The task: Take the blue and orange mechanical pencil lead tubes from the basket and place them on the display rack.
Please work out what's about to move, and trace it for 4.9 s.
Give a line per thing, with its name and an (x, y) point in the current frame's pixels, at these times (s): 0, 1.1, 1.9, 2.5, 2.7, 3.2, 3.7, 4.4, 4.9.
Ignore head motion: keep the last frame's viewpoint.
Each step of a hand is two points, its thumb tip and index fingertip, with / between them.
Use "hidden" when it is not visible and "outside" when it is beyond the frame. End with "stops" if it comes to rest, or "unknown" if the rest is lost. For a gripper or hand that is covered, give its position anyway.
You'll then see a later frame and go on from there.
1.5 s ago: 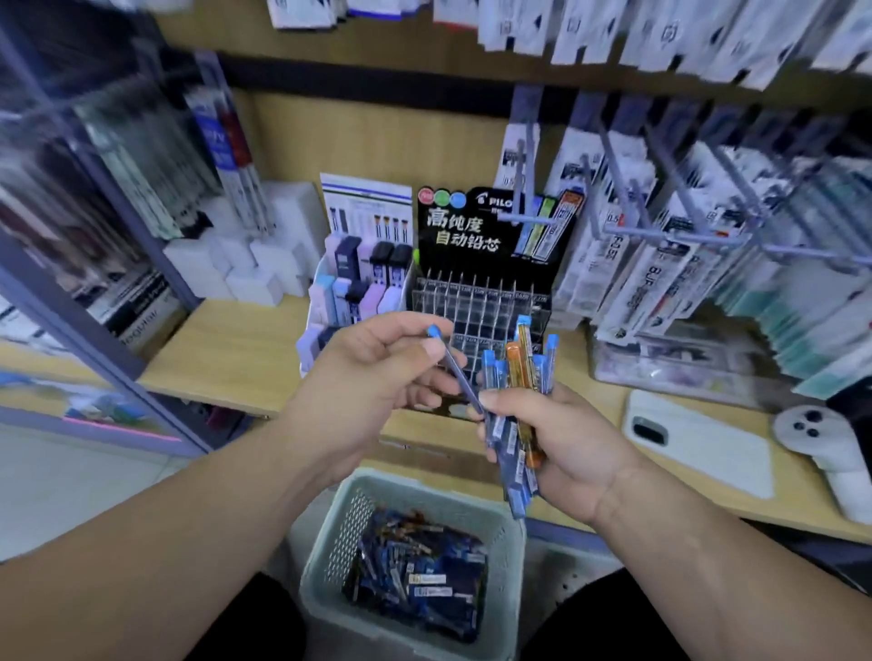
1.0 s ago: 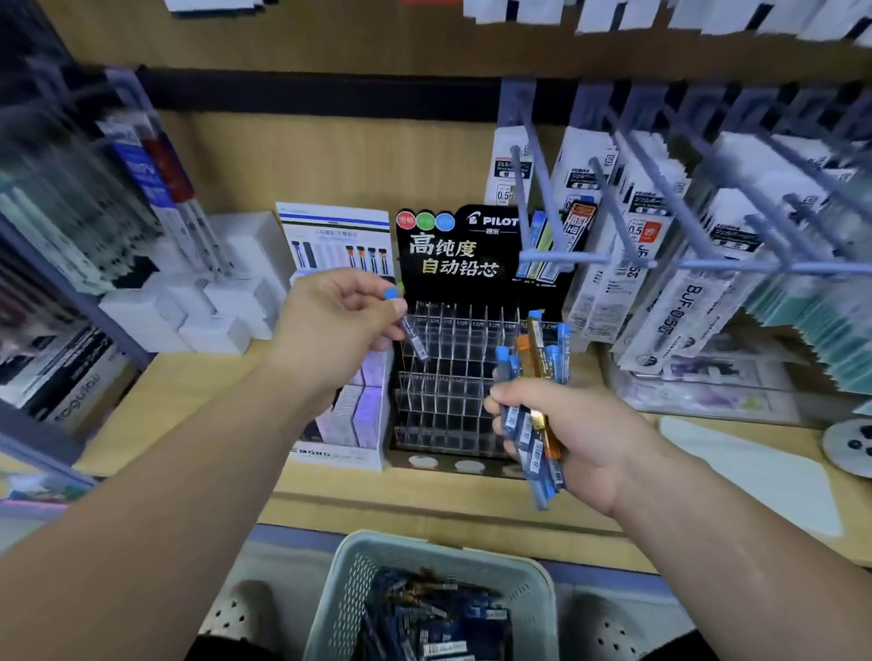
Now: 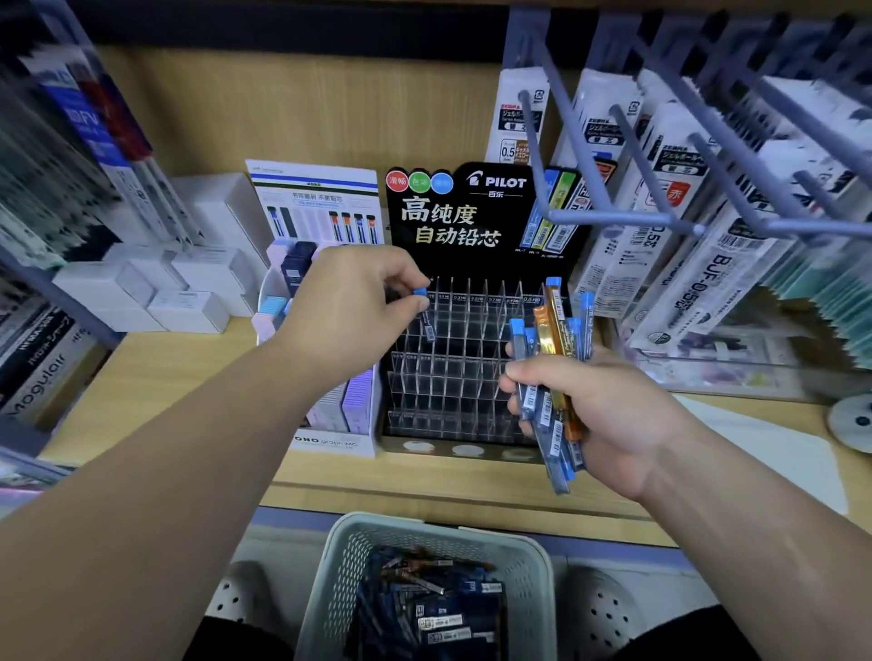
bunch of blue and orange lead tubes: (552, 386) (542, 390) (520, 394) (520, 393) (529, 390) stops
blue lead tube: (425, 315) (425, 334) hidden hidden (422, 355) hidden hidden hidden hidden
blue lead tube: hidden hidden (480, 358) (463, 341) (425, 331) (424, 330) (423, 331) hidden hidden
left hand: (420, 299)/(421, 294) (428, 323)/(428, 304) (476, 323)/(482, 330) (452, 300)/(447, 303) (406, 284)/(406, 277) (413, 312)/(419, 309) (413, 311)/(420, 310) (459, 318)/(461, 318) (498, 343)/(504, 337)
right hand: (498, 375)/(502, 372) (489, 382)/(491, 371) (472, 385)/(465, 375) (464, 374)/(467, 360) (473, 374)/(469, 358) (475, 379)/(474, 361) (478, 382)/(474, 361) (475, 379)/(469, 358) (472, 383)/(480, 376)

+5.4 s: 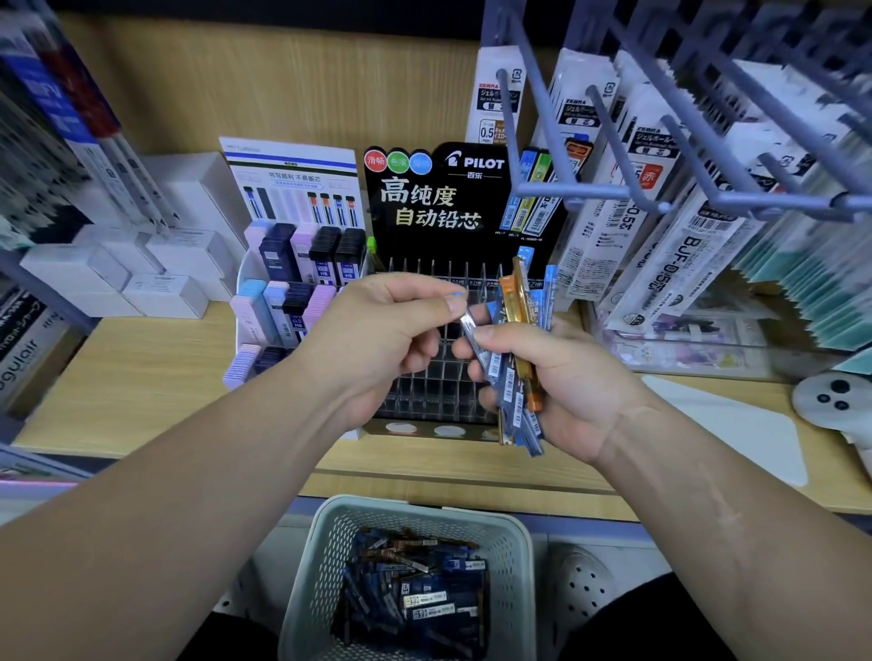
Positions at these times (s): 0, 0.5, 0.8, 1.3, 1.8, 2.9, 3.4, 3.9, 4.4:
bunch of blue and orange lead tubes: (518, 354) (516, 357) (515, 357) (520, 357) (508, 371) (489, 394) (493, 397) (498, 388) (501, 389)
blue lead tube: (476, 341) (421, 293) (393, 307) (404, 304) (406, 316) hidden hidden hidden hidden
blue lead tube: hidden hidden hidden hidden hidden (435, 302) (424, 293) (403, 322) (403, 323)
left hand: (462, 306)/(466, 300) (395, 257)/(395, 248) (386, 283)/(388, 277) (398, 282)/(403, 274) (404, 321)/(393, 313) (429, 270)/(417, 270) (404, 259)/(406, 254) (406, 305)/(393, 304) (397, 308)/(391, 304)
right hand: (464, 338)/(460, 323) (461, 339)/(464, 322) (462, 341)/(463, 325) (469, 342)/(471, 326) (449, 376)/(446, 344) (438, 398)/(424, 377) (438, 403)/(427, 380) (445, 394)/(434, 371) (449, 395)/(437, 371)

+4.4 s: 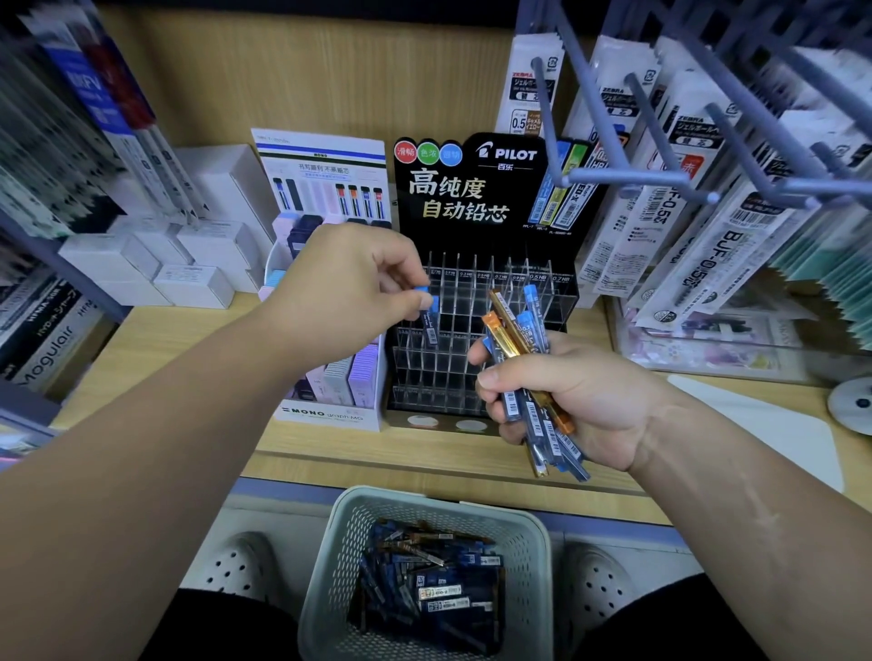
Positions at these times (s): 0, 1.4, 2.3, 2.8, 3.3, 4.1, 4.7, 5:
bunch of blue and orange lead tubes: (529, 384) (518, 388) (525, 395) (524, 396) (521, 394) (513, 407) (516, 403) (522, 401)
blue lead tube: hidden (495, 319) (416, 274) (433, 323) (432, 319) hidden hidden hidden
blue lead tube: hidden hidden hidden hidden hidden (474, 300) (429, 319) (431, 326)
left hand: (423, 300)/(418, 296) (489, 281)/(494, 299) (399, 222)/(399, 225) (435, 302)/(435, 300) (436, 303)/(446, 287) (441, 251)/(451, 262) (427, 289)/(432, 291) (439, 322)/(435, 324)
right hand: (476, 389)/(464, 364) (465, 401)/(461, 377) (472, 404)/(472, 377) (472, 405)/(469, 377) (471, 408)/(467, 382) (463, 423)/(464, 395) (463, 417)/(459, 387) (470, 416)/(466, 387)

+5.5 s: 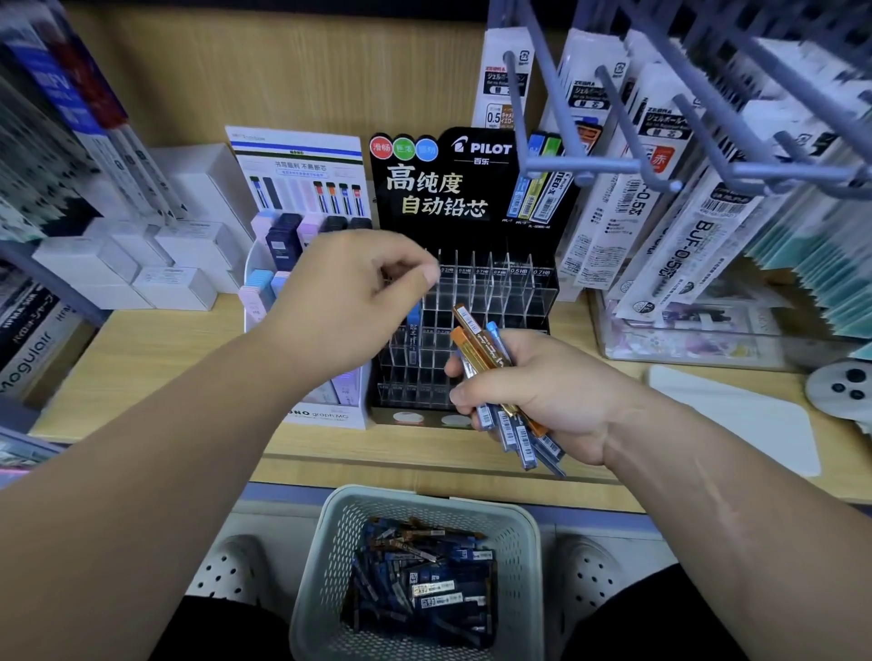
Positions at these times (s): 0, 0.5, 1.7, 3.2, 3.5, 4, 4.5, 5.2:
bunch of blue and orange lead tubes: (500, 390) (500, 391) (503, 361) (520, 366) (520, 371) (537, 370) (513, 366) (505, 376)
orange lead tube: hidden (473, 342) (442, 328) (379, 285) (382, 295) (399, 305) (406, 308) hidden
black Pilot display rack: (458, 279) (458, 279) (458, 279) (458, 279) (461, 282) (477, 279) stops
left hand: (434, 269)/(435, 277) (451, 325)/(459, 313) (443, 311)/(455, 278) (379, 255)/(373, 255) (375, 270)/(373, 273) (395, 283)/(398, 291) (408, 276)/(403, 281) (461, 289)/(465, 296)
right hand: (452, 405)/(447, 377) (445, 404)/(440, 375) (451, 332)/(460, 312) (472, 355)/(481, 340) (480, 359)/(487, 342) (498, 357)/(503, 339) (458, 349)/(448, 324) (441, 368)/(437, 333)

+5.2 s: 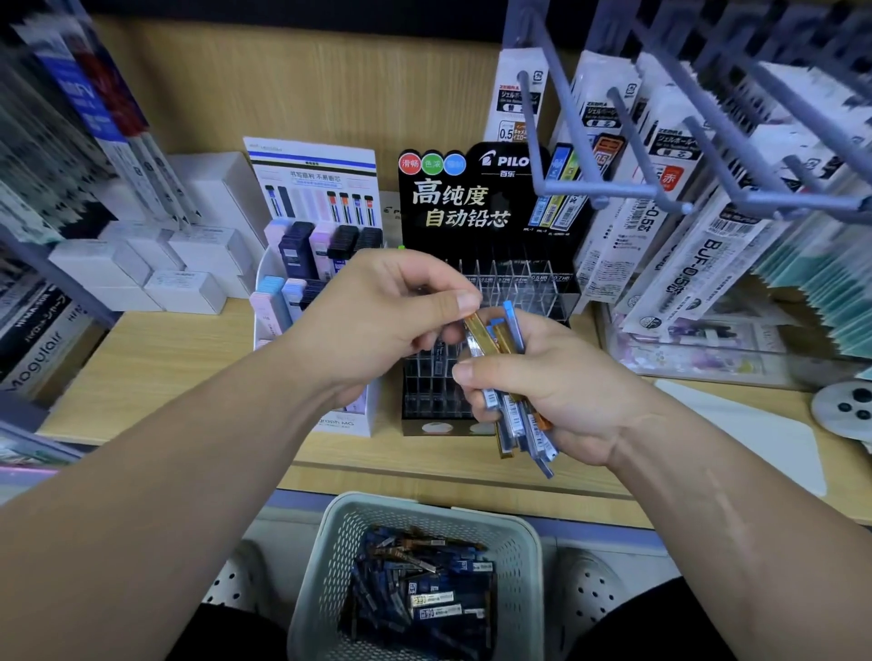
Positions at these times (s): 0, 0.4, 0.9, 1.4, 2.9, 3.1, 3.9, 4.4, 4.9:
bunch of blue and orange lead tubes: (512, 388) (516, 389) (522, 388) (517, 385) (518, 389) (516, 389) (518, 385) (513, 386) (521, 371)
orange lead tube: (482, 341) (482, 341) (436, 296) (402, 313) (412, 318) (414, 319) (412, 311) hidden hidden
blue lead tube: hidden hidden hidden hidden hidden hidden hidden (476, 352) (472, 316)
left hand: (471, 301)/(475, 308) (470, 295)/(477, 308) (408, 247)/(414, 244) (413, 269)/(393, 286) (399, 316)/(425, 309) (411, 322)/(425, 312) (407, 323)/(393, 310) (465, 310)/(468, 316) (438, 277)/(445, 272)
right hand: (449, 379)/(446, 344) (455, 387)/(451, 351) (463, 371)/(468, 344) (462, 366)/(466, 340) (463, 371)/(464, 344) (465, 371)/(466, 344) (461, 367)/(462, 340) (445, 364)/(456, 349) (475, 317)/(473, 318)

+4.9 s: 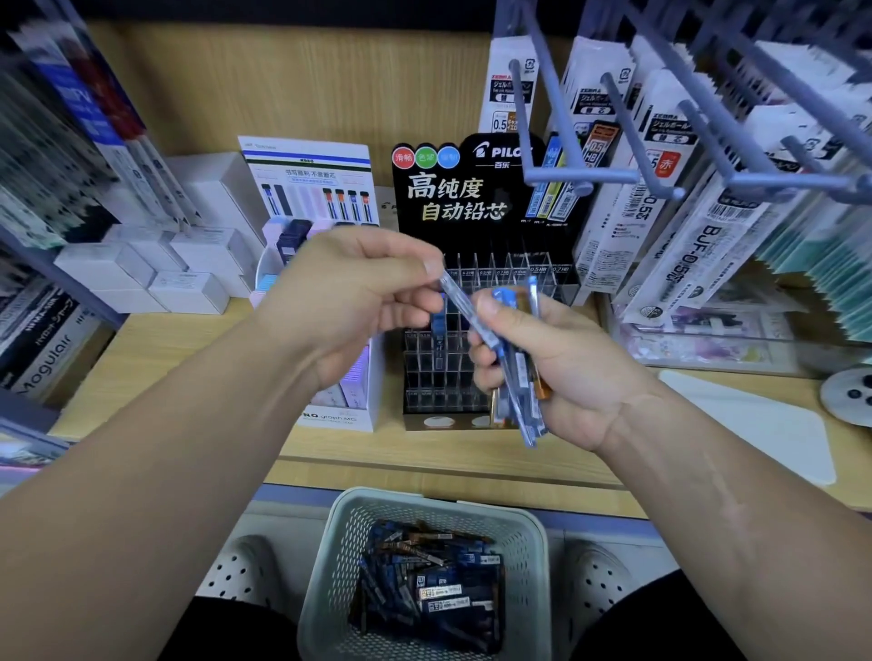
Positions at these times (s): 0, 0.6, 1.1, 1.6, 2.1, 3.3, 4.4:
bunch of blue and orange lead tubes: (518, 363) (532, 361) (533, 362) (532, 365) (535, 363) (540, 350) (540, 351)
blue lead tube: (469, 309) (433, 323) (441, 321) (442, 355) (441, 361) hidden (440, 394)
blue lead tube: hidden hidden hidden hidden hidden (516, 373) (423, 360)
left hand: (435, 270)/(440, 266) (419, 297)/(427, 291) (431, 296)/(434, 293) (439, 337)/(444, 333) (439, 336)/(443, 333) (518, 355)/(492, 369) (422, 336)/(435, 312)
right hand: (471, 309)/(469, 311) (479, 309)/(489, 308) (479, 310)/(486, 307) (478, 314)/(485, 309) (482, 313)/(490, 308) (501, 281)/(507, 296) (508, 299)/(510, 302)

